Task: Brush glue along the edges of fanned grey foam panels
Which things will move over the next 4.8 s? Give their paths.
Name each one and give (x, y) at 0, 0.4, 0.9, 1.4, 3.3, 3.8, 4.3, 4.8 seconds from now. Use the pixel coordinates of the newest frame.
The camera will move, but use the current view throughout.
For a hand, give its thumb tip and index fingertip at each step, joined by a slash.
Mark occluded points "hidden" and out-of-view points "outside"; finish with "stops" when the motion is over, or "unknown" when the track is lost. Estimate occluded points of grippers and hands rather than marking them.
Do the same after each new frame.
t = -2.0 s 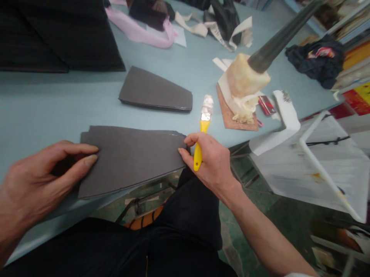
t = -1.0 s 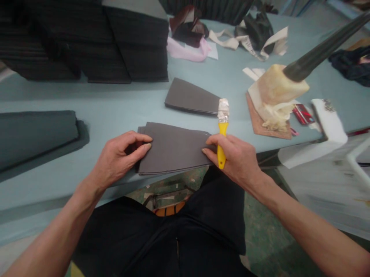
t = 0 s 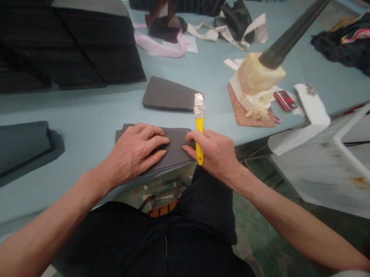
yellow-handled glue brush: (199, 128) (192, 124) (198, 124) (218, 134) (177, 126) (176, 126) (177, 128) (176, 129)
left hand: (166, 151)/(169, 144) (167, 151)/(169, 143) (165, 151)/(169, 143) (75, 140)/(107, 124) unknown
right hand: (186, 145)/(188, 142) (179, 141)/(178, 141) (183, 140)/(183, 138) (198, 136)/(207, 128) (154, 177)/(157, 143) (156, 172)/(154, 142) (156, 173)/(155, 142) (152, 171)/(155, 140)

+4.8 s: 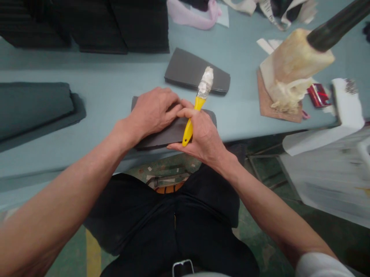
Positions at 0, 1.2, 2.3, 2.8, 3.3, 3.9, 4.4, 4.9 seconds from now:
yellow-handled glue brush: (198, 106) (247, 123) (224, 116) (220, 116) (219, 116) (218, 116) (227, 117) (260, 128)
left hand: (181, 106)/(179, 109) (108, 87)/(123, 82) (116, 107)/(130, 94) unknown
right hand: (167, 147)/(174, 116) (216, 133)/(227, 122) (195, 125)/(208, 109) (194, 126)/(205, 110) (193, 125)/(205, 110) (194, 124)/(204, 109) (201, 123)/(212, 111) (228, 136)/(235, 120)

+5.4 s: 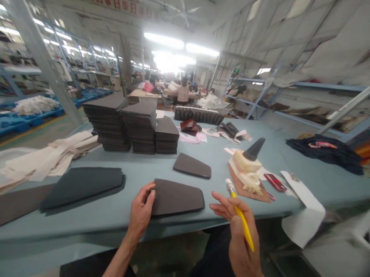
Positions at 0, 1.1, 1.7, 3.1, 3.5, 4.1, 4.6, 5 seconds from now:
yellow-handled glue brush: (239, 212) (220, 171) (207, 167) (232, 173) (233, 174) (305, 183) (279, 174) (268, 173)
stack of large grey foam panels: (176, 198) (176, 199) (176, 197) (179, 190) stops
left hand: (154, 191)/(156, 187) (152, 192)/(151, 192) (153, 193)/(154, 192) (192, 166)/(191, 166) (191, 168)/(190, 168) (190, 168)/(187, 167) (186, 169)/(186, 166) (191, 168)/(187, 166)
right hand: (232, 215)/(224, 202) (235, 164)/(220, 173) (220, 158)/(209, 170) (239, 167)/(233, 175) (239, 166)/(235, 175) (310, 174)/(301, 181) (276, 169)/(272, 176) (264, 169)/(265, 178)

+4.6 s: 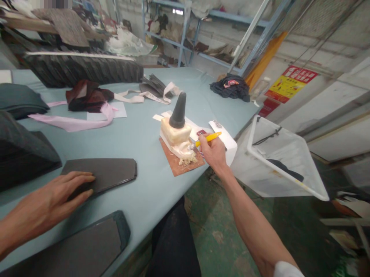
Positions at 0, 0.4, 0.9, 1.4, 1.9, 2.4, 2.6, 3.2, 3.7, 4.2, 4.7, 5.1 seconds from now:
yellow-handled glue brush: (204, 140) (196, 140) (203, 142) (208, 141) (209, 141) (195, 142) (152, 149) (103, 146) (97, 144) (94, 142) (84, 146) (78, 148)
left hand: (89, 192)/(94, 181) (92, 192)/(94, 181) (91, 194)/(94, 182) (92, 194)/(95, 181) (93, 193)/(94, 181) (92, 192)/(99, 184) (88, 191)/(99, 184) (71, 192)/(95, 185) (69, 186)/(91, 183) (68, 187)/(89, 183) (62, 192)/(82, 183) (66, 189)/(86, 187)
right hand: (201, 136)/(199, 144) (191, 138)/(194, 147) (201, 136)/(200, 147) (207, 133)/(204, 142) (206, 135)/(205, 141) (191, 133)/(191, 139) (151, 138)/(154, 144) (95, 134)/(108, 141) (92, 127)/(100, 138) (88, 131)/(99, 140) (75, 141)/(87, 147) (66, 146)/(81, 151)

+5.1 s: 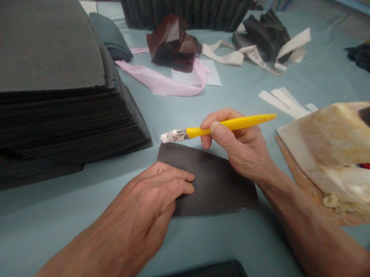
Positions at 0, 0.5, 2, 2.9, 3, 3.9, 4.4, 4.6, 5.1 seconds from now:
yellow-handled glue brush: (215, 128) (207, 134) (208, 138) (247, 149) (250, 150) (304, 168) (335, 181) (339, 185) hidden
left hand: (172, 195)/(197, 198) (173, 194)/(198, 198) (176, 191)/(194, 193) (176, 191)/(193, 192) (177, 191)/(194, 192) (183, 189)/(191, 187) (181, 187)/(189, 185) (183, 192)/(190, 186) (197, 187)/(198, 180)
right hand: (208, 120)/(202, 131) (198, 129)/(195, 137) (195, 137)/(193, 142) (236, 149)/(228, 154) (240, 151)/(231, 155) (290, 168)/(273, 169) (320, 180)/(299, 179) (327, 185)/(305, 182) outside/(355, 251)

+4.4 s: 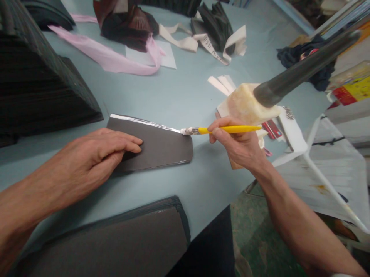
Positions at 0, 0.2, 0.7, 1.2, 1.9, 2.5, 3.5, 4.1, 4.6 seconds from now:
yellow-handled glue brush: (220, 130) (225, 133) (218, 152) (122, 180) (125, 177) (135, 177) (146, 178) (128, 171) (126, 174)
left hand: (125, 149)/(138, 152) (125, 151)/(138, 152) (123, 137)/(143, 145) (93, 102)/(140, 130) (98, 103)/(138, 132) (98, 103)/(139, 131) (102, 104)/(140, 131) (100, 106)/(140, 131) (103, 104)/(141, 131)
right hand: (211, 129)/(208, 134) (217, 133)/(213, 137) (205, 151)/(199, 152) (103, 185)/(116, 185) (104, 182)/(116, 183) (113, 185)/(126, 182) (121, 187)/(137, 178) (104, 173)/(124, 169) (101, 179)/(121, 176)

